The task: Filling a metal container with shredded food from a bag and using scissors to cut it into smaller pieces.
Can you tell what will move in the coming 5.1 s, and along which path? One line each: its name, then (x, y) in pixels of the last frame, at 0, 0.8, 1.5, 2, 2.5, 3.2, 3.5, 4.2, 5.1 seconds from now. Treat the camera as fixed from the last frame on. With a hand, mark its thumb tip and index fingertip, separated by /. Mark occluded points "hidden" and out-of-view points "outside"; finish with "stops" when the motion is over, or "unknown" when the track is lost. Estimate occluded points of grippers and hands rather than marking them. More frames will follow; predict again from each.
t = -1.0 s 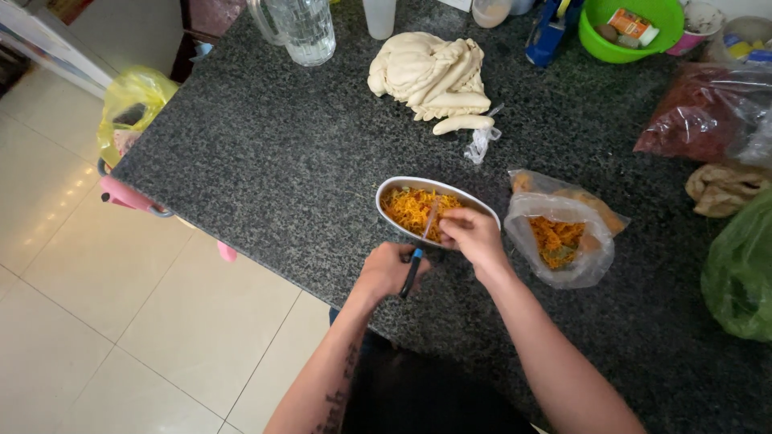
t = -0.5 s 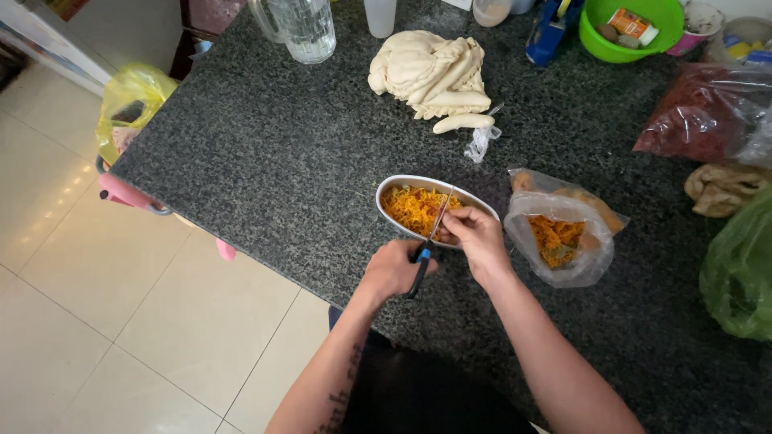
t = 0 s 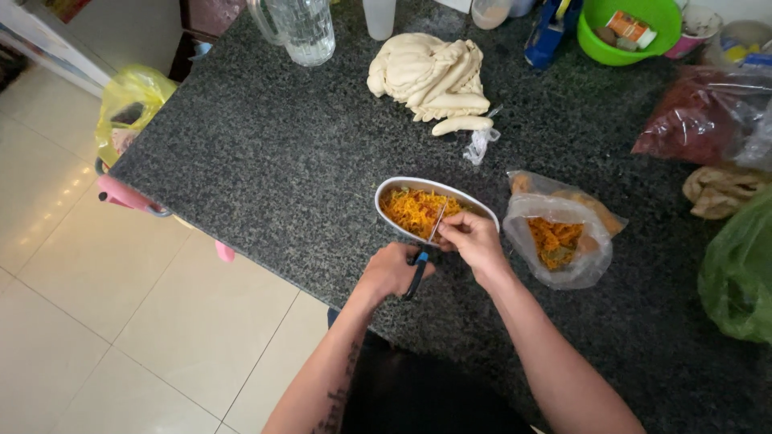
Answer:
left hand: (431, 269)/(420, 272) (432, 266)/(423, 268) (439, 269)/(426, 272) (440, 274)/(424, 277) (440, 275)/(425, 279) (436, 265)/(429, 256) (436, 267)/(427, 268) stops
right hand: (440, 226)/(442, 223) (449, 224)/(454, 216) (450, 220)/(453, 216) (443, 225)/(446, 220) (440, 231)/(442, 225) (449, 224)/(454, 214) (446, 223)/(451, 214) (443, 231)/(449, 222) (449, 221)/(458, 215)

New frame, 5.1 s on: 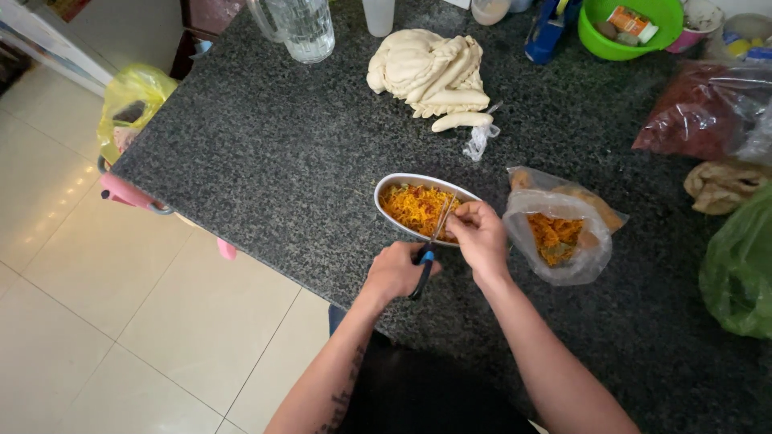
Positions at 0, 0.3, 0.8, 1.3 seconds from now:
black and blue scissors: (431, 246) (430, 248) (422, 245) (402, 226)
left hand: (435, 266)/(428, 265) (435, 270)/(425, 272) (437, 269)/(424, 263) (413, 244)/(403, 235)
right hand: (449, 219)/(458, 213) (446, 223)/(454, 216) (466, 215)/(463, 212) (490, 220)/(492, 213)

